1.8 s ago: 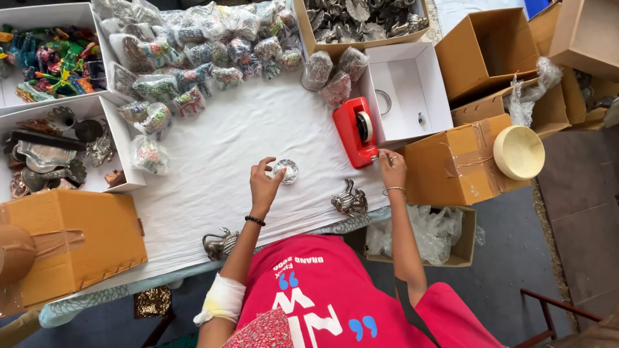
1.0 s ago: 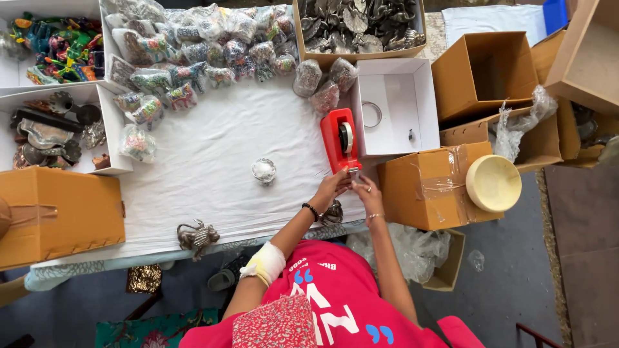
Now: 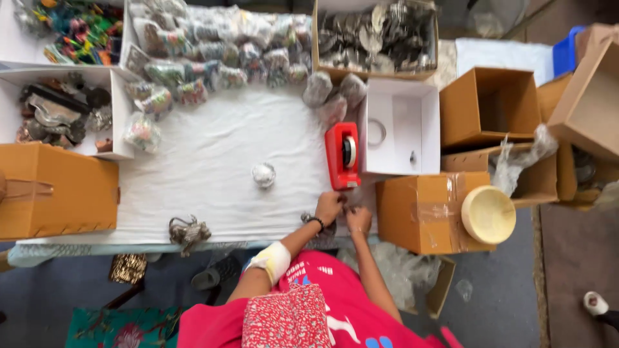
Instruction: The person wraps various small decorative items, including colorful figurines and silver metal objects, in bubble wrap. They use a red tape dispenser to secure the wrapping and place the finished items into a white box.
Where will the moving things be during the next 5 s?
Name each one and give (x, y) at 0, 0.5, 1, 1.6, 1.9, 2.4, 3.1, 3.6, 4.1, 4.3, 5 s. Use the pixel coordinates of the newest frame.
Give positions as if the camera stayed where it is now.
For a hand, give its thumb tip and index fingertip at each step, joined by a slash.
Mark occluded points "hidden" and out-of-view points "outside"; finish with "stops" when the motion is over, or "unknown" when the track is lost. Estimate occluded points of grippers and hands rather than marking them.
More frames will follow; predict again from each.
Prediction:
small bubble-wrapped silver object: (263, 175) (263, 175) (253, 163) (258, 166) (264, 174) (265, 162) stops
left hand: (347, 196)/(348, 194) (292, 176)/(295, 172) (241, 155)/(243, 155) (244, 163)/(246, 163) (247, 172)/(249, 172) (249, 182)/(245, 185) (341, 183)/(350, 181) (355, 174)/(355, 182) (354, 179)/(350, 183) (351, 181)/(348, 182) (301, 156)/(304, 155)
right hand: (350, 206)/(354, 206) (304, 184)/(304, 181) (265, 156)/(267, 153) (268, 164)/(270, 159) (274, 171)/(273, 169) (298, 165)/(300, 157) (364, 169)/(361, 171) (351, 189)/(350, 193) (352, 186)/(355, 189) (353, 188)/(356, 190) (303, 172)/(303, 169)

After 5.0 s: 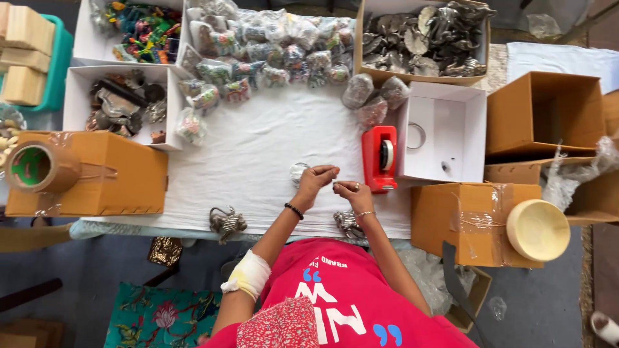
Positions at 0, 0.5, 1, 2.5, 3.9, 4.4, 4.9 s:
left hand: (335, 171)/(338, 170) (296, 156)/(297, 155) (285, 143)/(285, 147) (297, 164)/(285, 145) (300, 187)/(296, 157) (298, 178)/(304, 172) (292, 185)/(290, 167)
right hand: (337, 186)/(336, 183) (298, 173)/(318, 163) (300, 189)/(321, 177) (294, 179)/(310, 177) (305, 168)/(301, 181) (315, 182)/(312, 175) (371, 179)/(376, 174)

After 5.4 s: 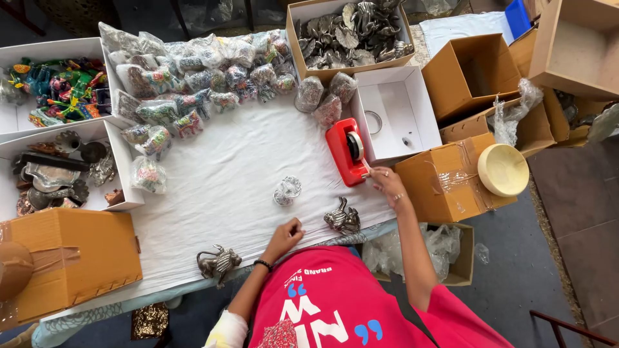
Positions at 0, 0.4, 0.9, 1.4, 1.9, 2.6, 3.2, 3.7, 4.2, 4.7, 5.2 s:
left hand: (304, 231)/(296, 231) (361, 198)/(361, 200) (372, 178)/(375, 183) (372, 182)/(371, 183) (360, 193)/(362, 190) (291, 175)/(286, 177) (276, 166)/(272, 171) (275, 176)/(273, 181) (284, 190)/(282, 195) (280, 197)/(280, 194) (291, 186)/(285, 185)
right hand: (372, 170)/(371, 171) (374, 194)/(374, 195) (371, 196)/(368, 201) (367, 195)/(370, 199) (364, 205)/(365, 204) (308, 187)/(308, 179) (295, 175)/(297, 174) (296, 180)/(295, 176) (305, 189)/(305, 187) (301, 199)/(300, 198) (328, 189)/(328, 185)

